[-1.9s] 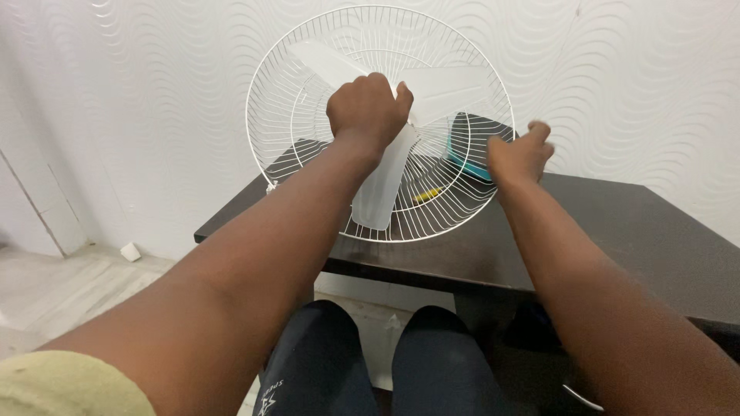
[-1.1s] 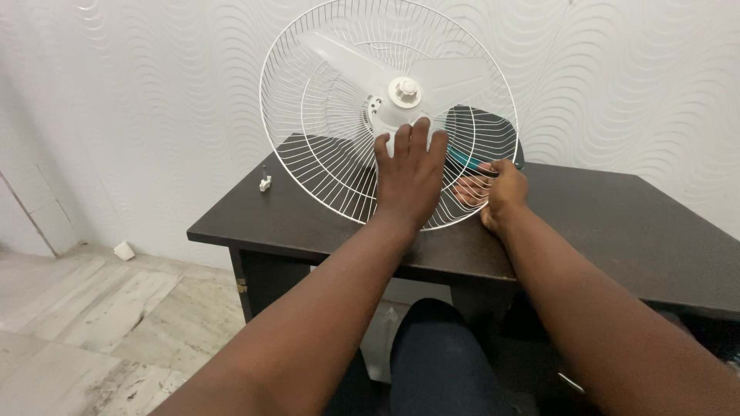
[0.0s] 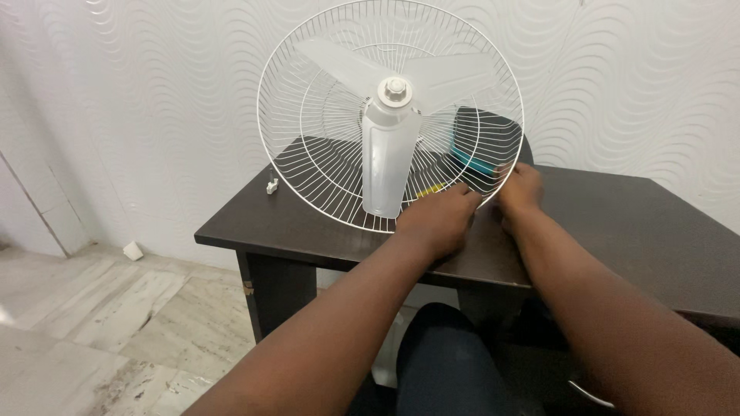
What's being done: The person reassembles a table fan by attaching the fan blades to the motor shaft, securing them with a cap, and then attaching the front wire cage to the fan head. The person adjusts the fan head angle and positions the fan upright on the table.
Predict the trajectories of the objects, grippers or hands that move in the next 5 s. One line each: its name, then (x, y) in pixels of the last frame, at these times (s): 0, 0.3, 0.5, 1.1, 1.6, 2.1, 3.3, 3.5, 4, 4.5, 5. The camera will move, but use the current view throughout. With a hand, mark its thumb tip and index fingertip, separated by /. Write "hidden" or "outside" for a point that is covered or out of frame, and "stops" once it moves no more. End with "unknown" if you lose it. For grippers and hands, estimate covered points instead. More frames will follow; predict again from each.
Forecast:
left hand: (462, 220)/(474, 206) (457, 215)/(470, 203) (459, 215)/(470, 202) (457, 212)/(466, 202) (455, 214)/(467, 201) (461, 209)/(468, 204) (473, 198)/(473, 193) (475, 197)/(471, 195) (474, 206)/(455, 198) (476, 198)/(450, 189) (470, 207)/(447, 170)
right hand: (500, 164)/(496, 169) (470, 176)/(505, 135) (464, 181)/(494, 133) (459, 174)/(481, 155) (479, 153)/(499, 158) (508, 156)/(539, 161) (548, 163)/(581, 165) (549, 163)/(582, 167) (551, 166)/(586, 164) (544, 172)/(581, 167) (548, 176)/(574, 182)

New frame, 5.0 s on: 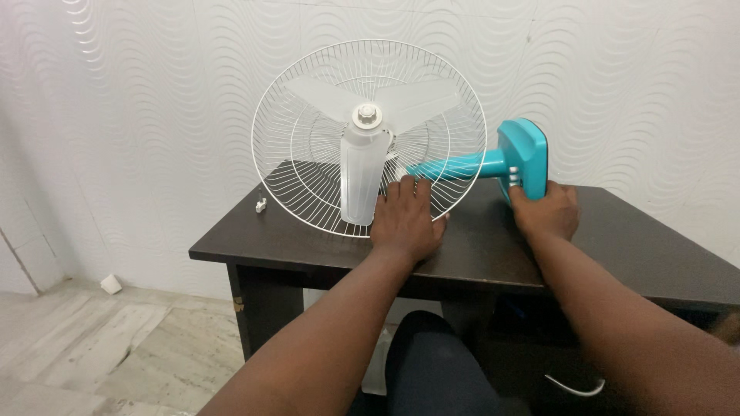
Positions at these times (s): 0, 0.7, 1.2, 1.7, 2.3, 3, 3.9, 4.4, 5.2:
teal and white table fan: (391, 148) (381, 147) (380, 147) (379, 148) (375, 147) (375, 142) (380, 144) (374, 143) (380, 144)
left hand: (444, 219)/(421, 186) (445, 204)/(424, 205) (444, 203)/(423, 210) (442, 201)/(422, 194) (437, 179)/(424, 191) (436, 163)/(421, 185) (430, 199)/(415, 183) (414, 184)/(420, 176) (393, 214)/(395, 202)
right hand: (514, 189)/(537, 194) (501, 192)/(529, 191) (482, 202)/(516, 193) (483, 201)/(523, 193) (488, 196)/(524, 182) (496, 193)/(529, 185) (498, 191)/(527, 187) stops

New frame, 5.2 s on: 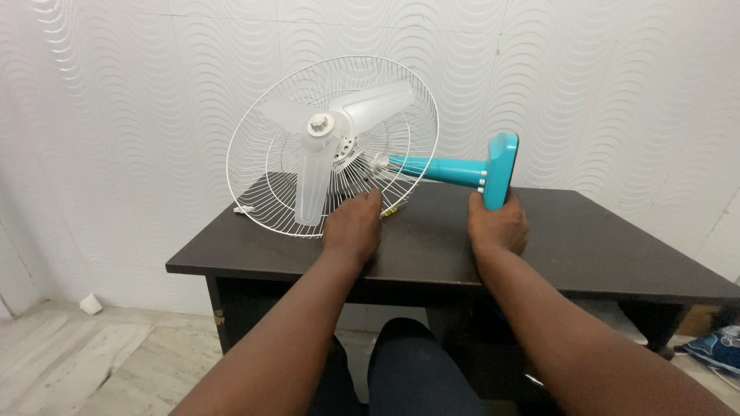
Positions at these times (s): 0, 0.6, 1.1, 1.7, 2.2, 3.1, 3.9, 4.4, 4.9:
teal and white table fan: (358, 151) (352, 146) (352, 144) (353, 145) (358, 145) (363, 147) (365, 146) (370, 146) (374, 135)
left hand: (373, 219)/(375, 207) (374, 177)/(378, 173) (375, 168)/(380, 165) (376, 167)/(379, 165) (380, 171)/(386, 165) (401, 172)/(408, 170) (403, 170)/(413, 166) (411, 175)/(419, 172) (418, 164)/(427, 160)
right hand: (474, 196)/(501, 194) (486, 194)/(498, 204) (488, 196)/(499, 210) (489, 196)/(499, 210) (489, 193)/(503, 204) (481, 203)/(522, 188) (476, 209)/(520, 187) (459, 196)/(501, 191) (471, 188)/(492, 195)

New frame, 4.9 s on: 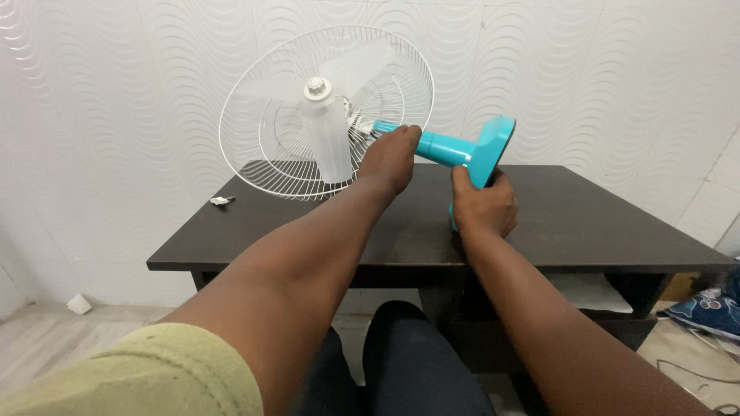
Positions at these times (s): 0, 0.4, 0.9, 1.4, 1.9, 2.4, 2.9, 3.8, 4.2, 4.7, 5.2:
teal and white table fan: (357, 119) (364, 81) (389, 61) (394, 64) (404, 75) (411, 81) (411, 79) (405, 81) (399, 79) (375, 79) (368, 79)
white wing screw: (220, 201) (220, 201) (220, 201) (220, 201) (220, 201) (220, 201) (220, 201) (220, 201) (220, 201) (220, 201) (287, 196)
yellow screwdriver: (373, 196) (373, 196) (373, 196) (373, 196) hidden hidden hidden hidden hidden (296, 193) (298, 201)
left hand: (403, 148)/(412, 143) (413, 133)/(421, 126) (399, 131)/(409, 133) (394, 146)/(400, 148) (386, 155)/(388, 158) (380, 167)/(385, 163) (377, 169)/(385, 159) (352, 196)/(349, 190) (337, 192)/(336, 191) (296, 197)/(289, 200) (247, 197)/(237, 199)
right hand: (457, 169)/(478, 176) (454, 169)/(451, 180) (421, 177)/(430, 189) (414, 203)/(446, 220) (411, 211)/(444, 158) (412, 202)/(427, 188) (413, 201)/(428, 188) (391, 203)/(416, 195) (375, 202)/(403, 194) (366, 218)/(374, 196) (352, 214)/(361, 196)

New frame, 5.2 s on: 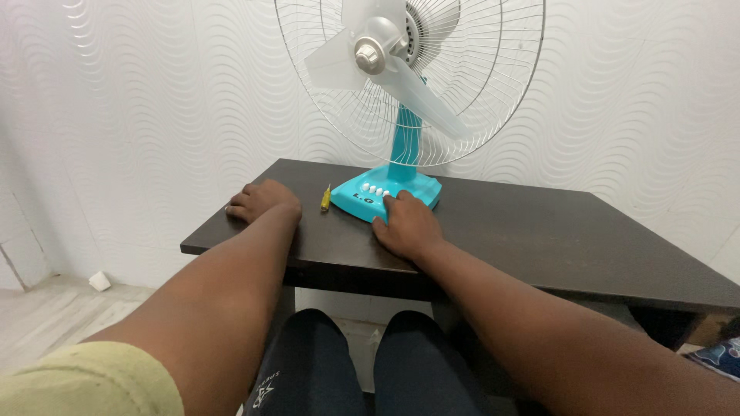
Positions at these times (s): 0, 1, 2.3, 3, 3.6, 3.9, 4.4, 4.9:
teal and white table fan: (406, 89) (404, 94) (425, 88) (419, 84) stops
white wing screw: (312, 197) (425, 198) (430, 193) (455, 100) (453, 106) (447, 106) (451, 109) (453, 101)
left hand: (275, 193)/(264, 195) (418, 214)/(411, 196) (411, 222)/(399, 200) (414, 221)/(394, 203) stops
right hand: (376, 219)/(386, 203) (424, 193)/(424, 194) (431, 195)/(443, 196) (456, 108)/(460, 94) (449, 112)/(456, 99) (442, 114)/(452, 100) (449, 115)/(456, 105) (446, 106)/(455, 97)

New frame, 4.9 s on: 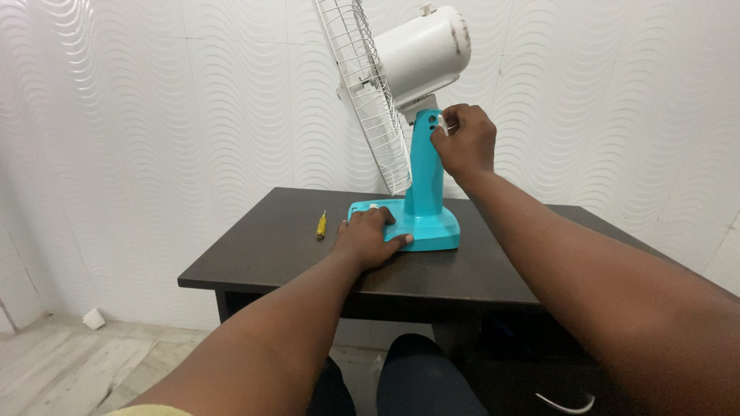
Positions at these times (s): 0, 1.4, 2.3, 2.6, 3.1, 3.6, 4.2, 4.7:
right hand: (437, 128)/(445, 118) (421, 145)/(424, 144) (424, 128)/(441, 129) (424, 137)/(439, 123) (423, 143)/(443, 156) (430, 146)/(445, 130) (428, 146)/(433, 112) (428, 145)/(449, 118)

